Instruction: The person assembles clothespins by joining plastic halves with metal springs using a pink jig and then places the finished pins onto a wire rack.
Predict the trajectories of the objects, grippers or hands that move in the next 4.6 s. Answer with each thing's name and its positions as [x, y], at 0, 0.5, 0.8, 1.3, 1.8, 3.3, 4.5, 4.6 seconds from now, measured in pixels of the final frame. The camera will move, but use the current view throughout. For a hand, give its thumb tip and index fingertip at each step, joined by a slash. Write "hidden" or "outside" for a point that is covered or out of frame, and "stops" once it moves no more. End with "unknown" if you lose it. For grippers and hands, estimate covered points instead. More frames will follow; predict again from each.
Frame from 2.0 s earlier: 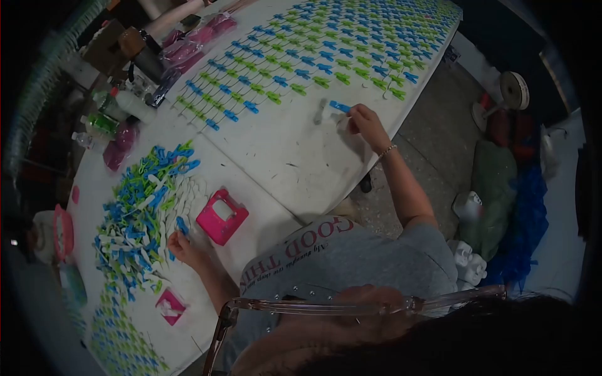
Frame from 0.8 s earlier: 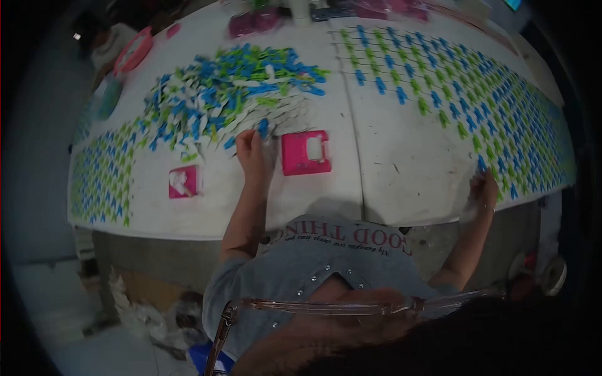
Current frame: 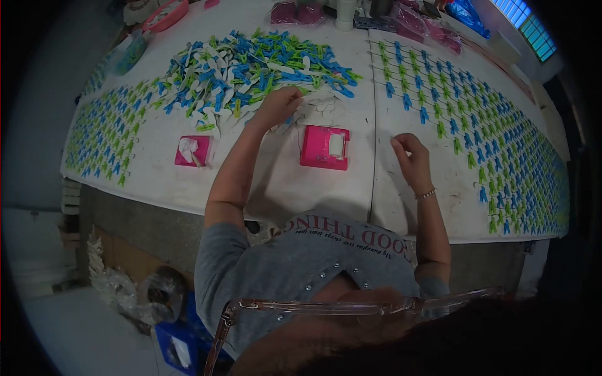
flat white strip: hidden hidden hidden [325, 92] [357, 109] [332, 132] [345, 142] [349, 140]
left hand: [301, 100]/[300, 98] [302, 105]/[301, 101] [321, 101]/[320, 96] [324, 97]/[322, 93] [357, 107]/[357, 106] [321, 126]/[321, 122] [325, 142]/[323, 138] [329, 143]/[327, 140]
right hand: [395, 141]/[396, 141] [346, 107]/[346, 105] [358, 123]/[357, 121] [363, 116]/[363, 113] [363, 111]/[366, 108] [345, 142]/[342, 134] [358, 147]/[353, 140] [362, 144]/[358, 135]

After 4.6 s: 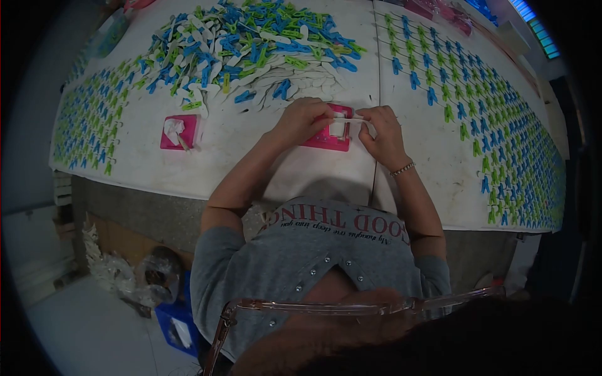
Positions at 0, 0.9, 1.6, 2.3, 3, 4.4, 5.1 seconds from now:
blue clothespin: [346, 65] [346, 65] [346, 65] [342, 63] [392, 128] [487, 215] [489, 209]
flat white strip: [351, 120] [333, 118] [347, 123] [319, 108] [351, 122] [488, 208] [488, 202]
left hand: [329, 123]/[327, 119] [325, 120]/[328, 107] [332, 127]/[332, 117] [314, 123]/[307, 108] [337, 134]/[333, 116] [279, 101]/[276, 96] [284, 103]/[282, 98]
right hand: [365, 125]/[361, 115] [339, 126]/[339, 107] [362, 129]/[360, 110] [351, 73]/[347, 61] [399, 136]/[404, 116] [484, 217]/[478, 214] [487, 212]/[482, 211]

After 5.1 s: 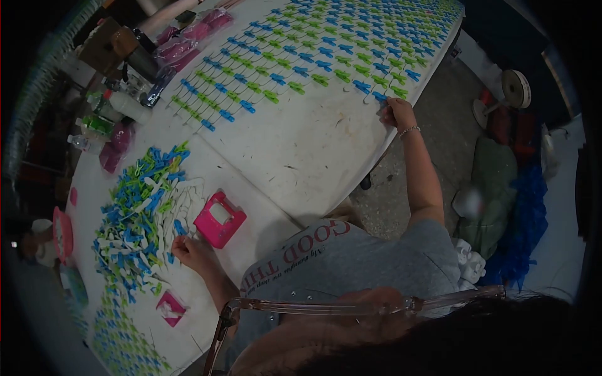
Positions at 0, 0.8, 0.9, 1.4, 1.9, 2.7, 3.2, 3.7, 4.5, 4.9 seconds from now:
flat white strip: hidden hidden [188, 233] [183, 233] [199, 220] [215, 208] [207, 207] [206, 220] [219, 200] [193, 222]
left hand: [184, 238]/[180, 237] [186, 243]/[178, 237] [193, 238]/[183, 231] [169, 231]/[172, 227] [192, 225]/[188, 223] [210, 225]/[206, 225] [214, 219]/[208, 218] [202, 232]/[194, 226] [220, 210]/[214, 206] [200, 228]/[188, 224]
right hand: [387, 97]/[384, 102] [262, 156]/[261, 150] [248, 172]/[244, 165] [206, 217]/[200, 214] [212, 211]/[206, 209] [222, 202]/[213, 201] [214, 212]/[202, 201] [221, 211]/[208, 206] [224, 194]/[207, 193] [198, 180]/[193, 173]

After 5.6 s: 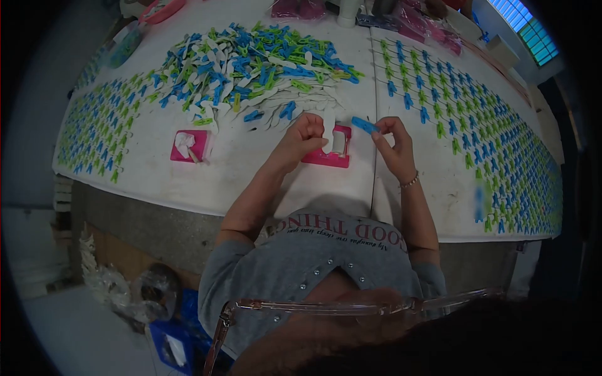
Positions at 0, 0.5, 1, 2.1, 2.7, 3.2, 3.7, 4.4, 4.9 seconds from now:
blue clothespin: [365, 125] [370, 156] [434, 169] [472, 181] stops
flat white strip: [328, 132] [357, 148] [424, 159] [464, 171] hidden hidden hidden hidden hidden
flat white strip: hidden hidden hidden hidden hidden hidden [303, 101] [329, 131] [348, 141]
left hand: [324, 141]/[322, 125] [349, 158]/[350, 138] [326, 124]/[325, 114] [284, 111]/[282, 107] [277, 108]/[277, 105] [283, 95]/[282, 91] [297, 100]/[295, 86] [321, 127]/[324, 121] [328, 139]/[327, 135]
right hand: [374, 135]/[379, 128] [379, 165]/[386, 157] [436, 182]/[431, 183] [476, 186]/[469, 188] [422, 138]/[416, 143] [369, 132]/[369, 134] [341, 125]/[339, 121] [342, 138]/[341, 131] [357, 145]/[354, 138]

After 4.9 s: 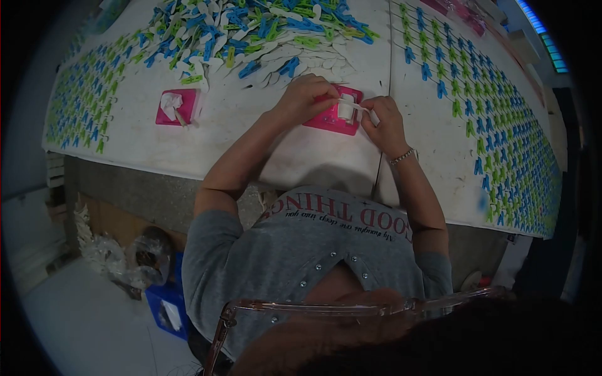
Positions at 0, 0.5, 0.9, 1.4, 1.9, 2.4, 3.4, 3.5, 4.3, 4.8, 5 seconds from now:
green clothespin: [371, 34] [371, 34] [371, 34] [371, 34] [371, 34] [369, 34] [404, 132] [402, 135] [467, 182] [482, 195] [482, 193]
flat white strip: [357, 107] [367, 100] [355, 94] [351, 104] [370, 106] [333, 89] [370, 110] [378, 116] [451, 161] [472, 178] [471, 178]
left hand: [334, 103]/[334, 99] [351, 106]/[350, 101] [351, 101]/[351, 87] [337, 106]/[339, 94] [353, 109]/[355, 98] [331, 102]/[326, 86] [364, 127]/[364, 105] [368, 132]/[370, 109] [362, 110]/[367, 96] [343, 96]/[345, 86] [329, 93]/[331, 83]
right hand: [367, 113]/[365, 105] [369, 100]/[375, 84] [353, 106]/[357, 88] [363, 112]/[361, 98] [385, 113]/[382, 96] [373, 56]/[366, 42] [404, 144]/[409, 127] [402, 146]/[407, 129] [461, 184]/[452, 183] [479, 196]/[474, 195] [479, 197]/[473, 197]

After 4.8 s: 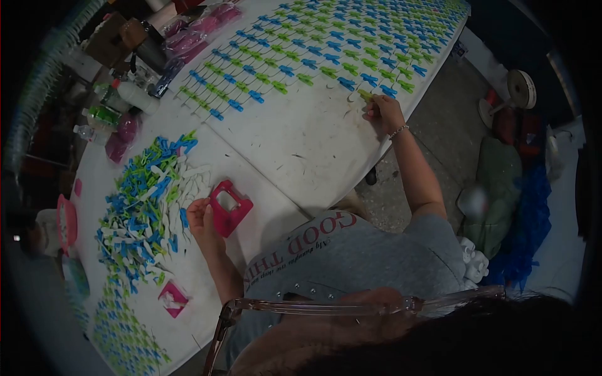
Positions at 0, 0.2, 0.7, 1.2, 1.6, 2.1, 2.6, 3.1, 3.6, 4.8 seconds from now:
green clothespin: [366, 96] [365, 95] [354, 102] [340, 113] stops
flat white strip: hidden hidden hidden [190, 233] [196, 213] [207, 208] [220, 200] [216, 189] [208, 205] [209, 196]
left hand: [207, 206]/[202, 200] [203, 213]/[198, 207] [183, 240]/[179, 237] [193, 235]/[188, 236] [186, 221]/[183, 217] [196, 215]/[193, 211] [210, 215]/[206, 215] [221, 202]/[216, 203] [206, 213]/[195, 209] [214, 202]/[204, 199]
right hand: [373, 95]/[370, 101] [374, 95]/[372, 102] [309, 115]/[310, 116] [233, 185]/[234, 180] [207, 200]/[198, 197] [220, 200]/[214, 197] [229, 194]/[222, 194] [217, 192]/[205, 186] [221, 204]/[208, 196] [212, 173]/[196, 166]

